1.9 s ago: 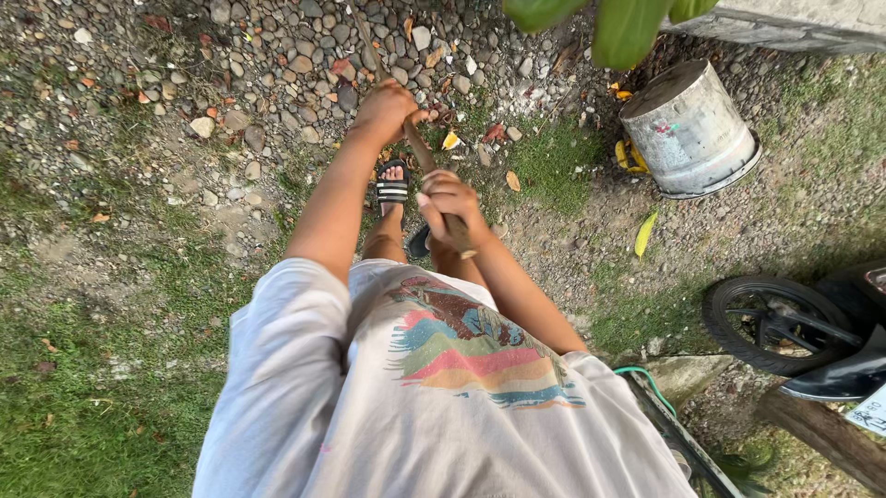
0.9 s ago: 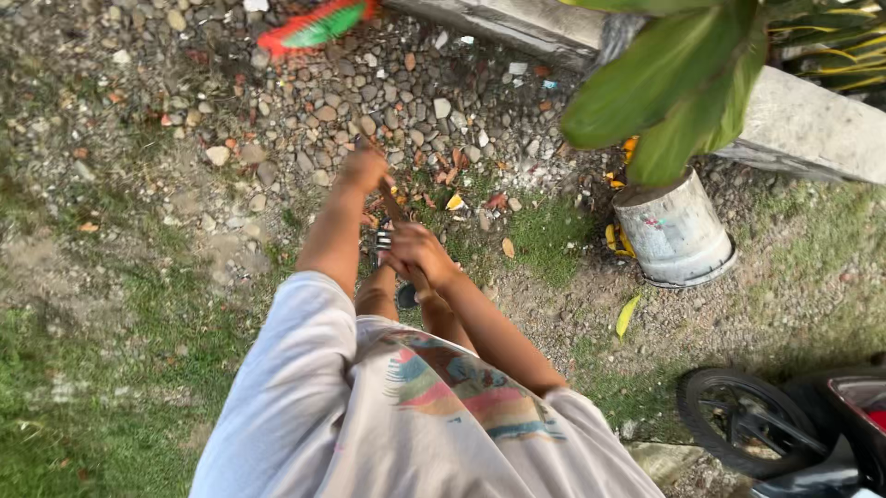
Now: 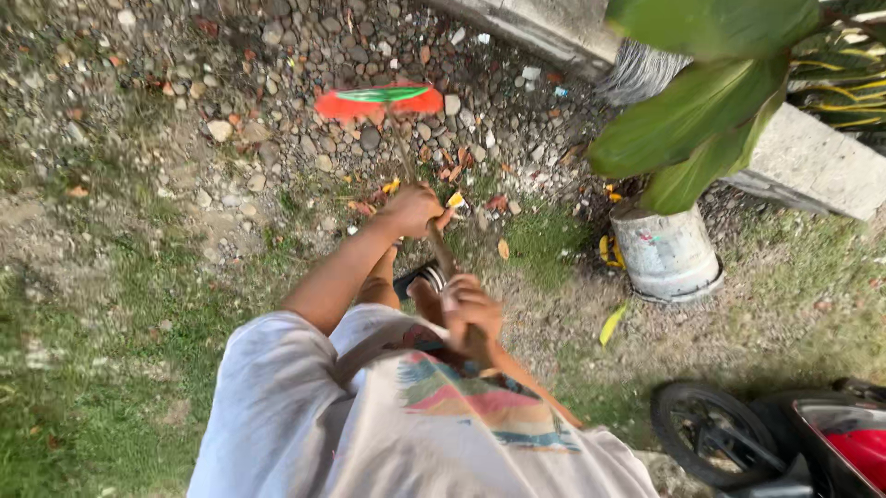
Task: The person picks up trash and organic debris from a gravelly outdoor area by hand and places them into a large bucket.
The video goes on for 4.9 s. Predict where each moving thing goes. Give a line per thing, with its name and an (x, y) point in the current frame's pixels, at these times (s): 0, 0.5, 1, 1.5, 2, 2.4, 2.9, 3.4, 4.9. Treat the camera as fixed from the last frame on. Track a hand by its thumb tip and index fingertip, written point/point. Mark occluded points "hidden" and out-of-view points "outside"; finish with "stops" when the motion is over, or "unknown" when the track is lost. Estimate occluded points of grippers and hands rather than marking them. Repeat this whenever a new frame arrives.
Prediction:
red and green broom with wooden handle: (411, 173) (345, 110) (444, 213) (419, 193) (531, 292) (507, 304) (454, 373) (419, 358) (353, 405)
left hand: (446, 215)/(423, 223) (381, 146)/(374, 147) (486, 252)/(453, 253) (444, 223)/(432, 223) (545, 311)/(559, 304) (517, 316)/(523, 315) (495, 375)/(499, 366) (463, 360)/(460, 360) (412, 393)/(407, 391)
right hand: (443, 312)/(445, 312) (387, 225)/(398, 233) (486, 349)/(495, 360) (457, 306)/(466, 320) (649, 419)/(644, 420) (588, 394)/(580, 396) (625, 440)/(613, 445) (511, 444)/(504, 453) (483, 454)/(473, 454)

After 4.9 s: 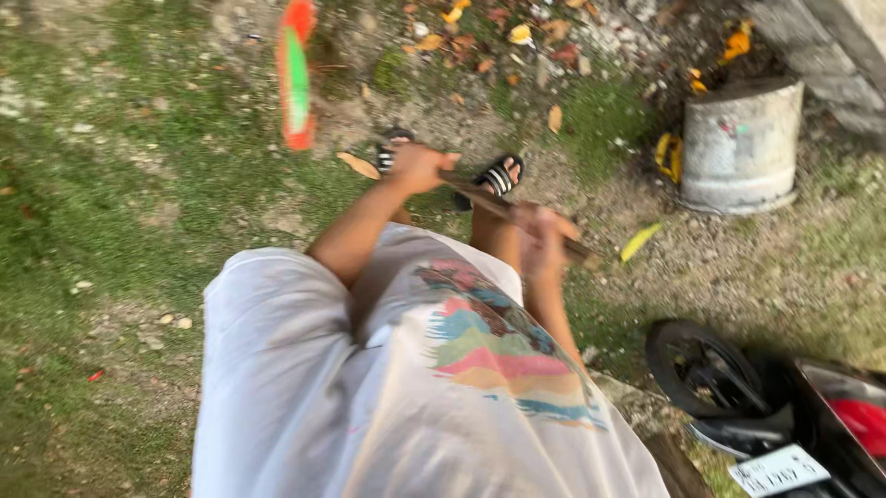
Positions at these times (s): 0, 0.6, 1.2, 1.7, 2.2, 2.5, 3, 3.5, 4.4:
red and green broom with wooden handle: (388, 145) (630, 130) (621, 157) (548, 164) (554, 235) (423, 287) (485, 279) (475, 254) (597, 137)
left hand: (452, 175)/(445, 174) (669, 170)/(651, 176) (638, 183)/(626, 186) (573, 181)/(570, 184) (607, 251)/(590, 253) (466, 269)/(457, 276) (539, 278)/(531, 281) (511, 253)/(505, 250) (609, 165)/(599, 167)
right hand: (546, 214)/(533, 213) (806, 259)/(787, 274) (729, 244)/(716, 250) (664, 239)/(656, 255) (739, 330)/(744, 352) (527, 328)/(525, 329) (629, 407)/(625, 409) (562, 327)/(560, 343) (684, 228)/(674, 236)

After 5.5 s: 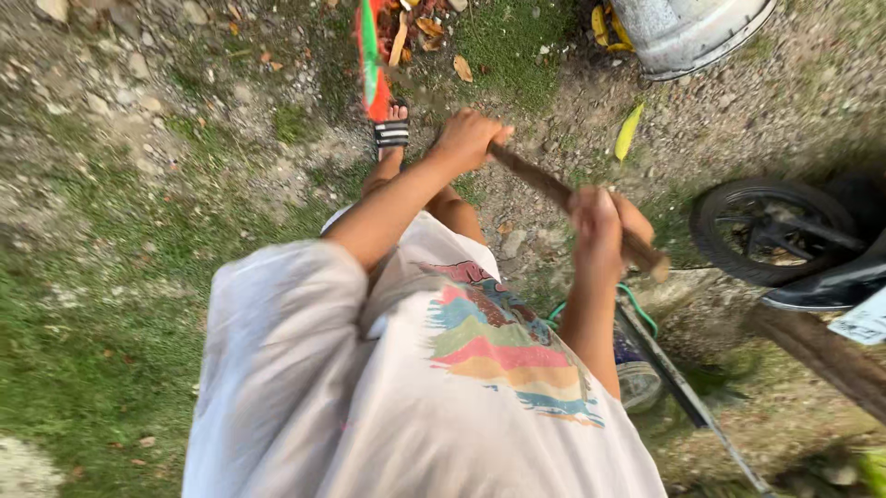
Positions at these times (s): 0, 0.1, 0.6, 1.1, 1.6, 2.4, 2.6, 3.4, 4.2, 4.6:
red and green broom with wooden handle: (446, 119) (435, 124) (457, 98) (417, 73) (518, 56) (492, 44) outside outside outside (629, 17)
left hand: (494, 151)/(494, 141) (499, 146)/(481, 156) (503, 129)/(488, 129) (478, 119)/(445, 121) (573, 88)/(547, 97) (524, 56)/(511, 60) outside outside/(664, 4) (655, 3)/(645, 3) (692, 25)/(689, 22)
right hand: (602, 204)/(595, 229) (618, 247)/(612, 268) (582, 195)/(568, 206) (571, 193)/(552, 194) (678, 174)/(666, 192) (660, 21)/(643, 57) outside outside/(885, 4) outside/(820, 16) outside

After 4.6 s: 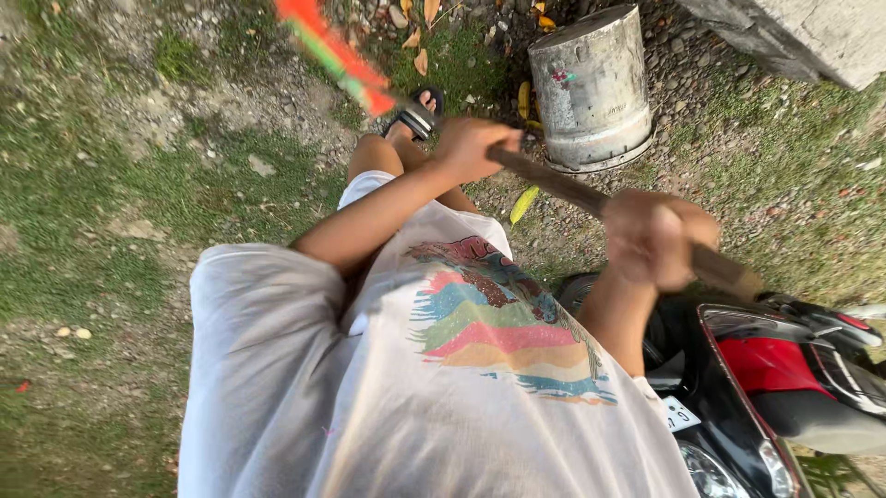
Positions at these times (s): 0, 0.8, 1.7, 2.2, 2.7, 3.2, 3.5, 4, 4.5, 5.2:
red and green broom with wooden handle: (432, 122) (434, 106) (557, 99) (524, 186) (431, 313) (401, 267) (357, 378) (324, 273) (345, 285) (406, 163)
left hand: (507, 149)/(506, 145) (500, 128)/(484, 134) (516, 163)/(490, 147) (438, 225)/(436, 202) (368, 318)/(373, 290) (342, 245)/(349, 224) (322, 355)/(330, 335) (275, 250)/(281, 234) (291, 276)/(290, 251) (363, 185)/(349, 151)
right hand: (644, 211)/(639, 237) (650, 161)/(637, 189) (580, 226)/(591, 253) (476, 404)/(468, 395) (353, 329)/(370, 347) (334, 308)/(342, 324) (286, 429)/(287, 443) (251, 328)/(239, 337) (203, 318)/(186, 336) (287, 237)/(263, 266)

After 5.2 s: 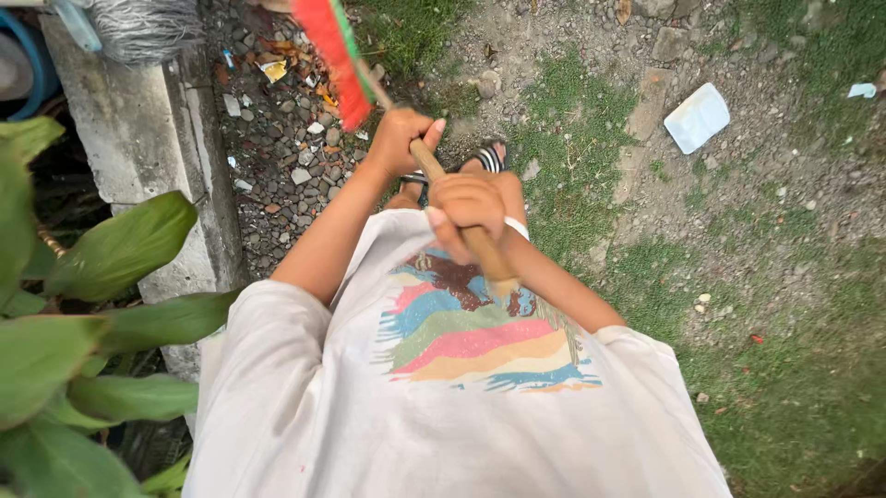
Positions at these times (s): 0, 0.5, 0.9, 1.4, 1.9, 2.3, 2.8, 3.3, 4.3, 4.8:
red and green broom with wooden handle: (388, 108) (415, 45) outside outside outside outside outside outside outside (726, 68)
left hand: (441, 126)/(419, 141) (487, 55)/(472, 58) outside outside outside outside outside outside outside (736, 78)/(725, 71)
right hand: (430, 210)/(454, 224) outside outside outside outside outside outside outside (724, 101)/(724, 103) (707, 124)/(692, 143)

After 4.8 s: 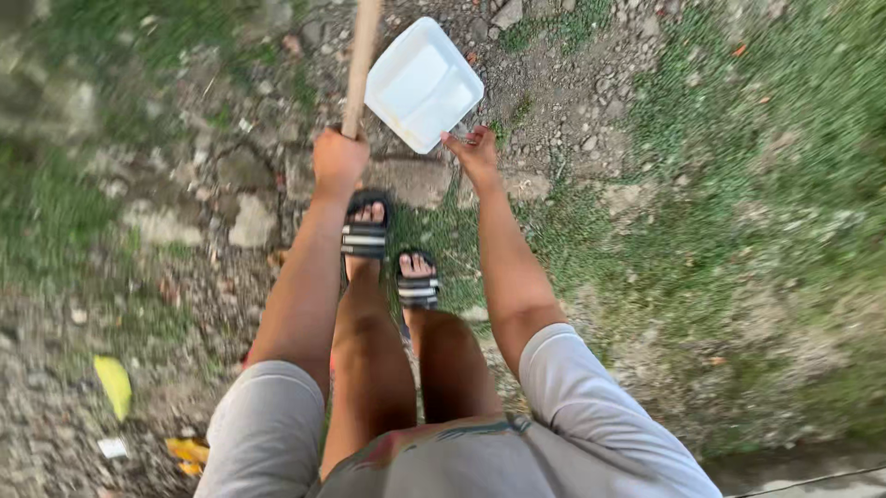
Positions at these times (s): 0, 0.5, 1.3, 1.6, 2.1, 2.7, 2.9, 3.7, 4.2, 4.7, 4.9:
red and green broom with wooden handle: (345, 155) (356, 107) outside outside outside outside outside outside outside outside outside
white foam food container: (422, 84) (427, 81) outside outside outside outside outside outside hidden hidden hidden
left hand: (360, 130)/(350, 140) (381, 76)/(368, 88) outside outside outside outside outside outside outside outside outside
right hand: (443, 135)/(475, 127) (437, 102)/(450, 97) outside/(302, 409) outside outside outside outside outside outside outside outside

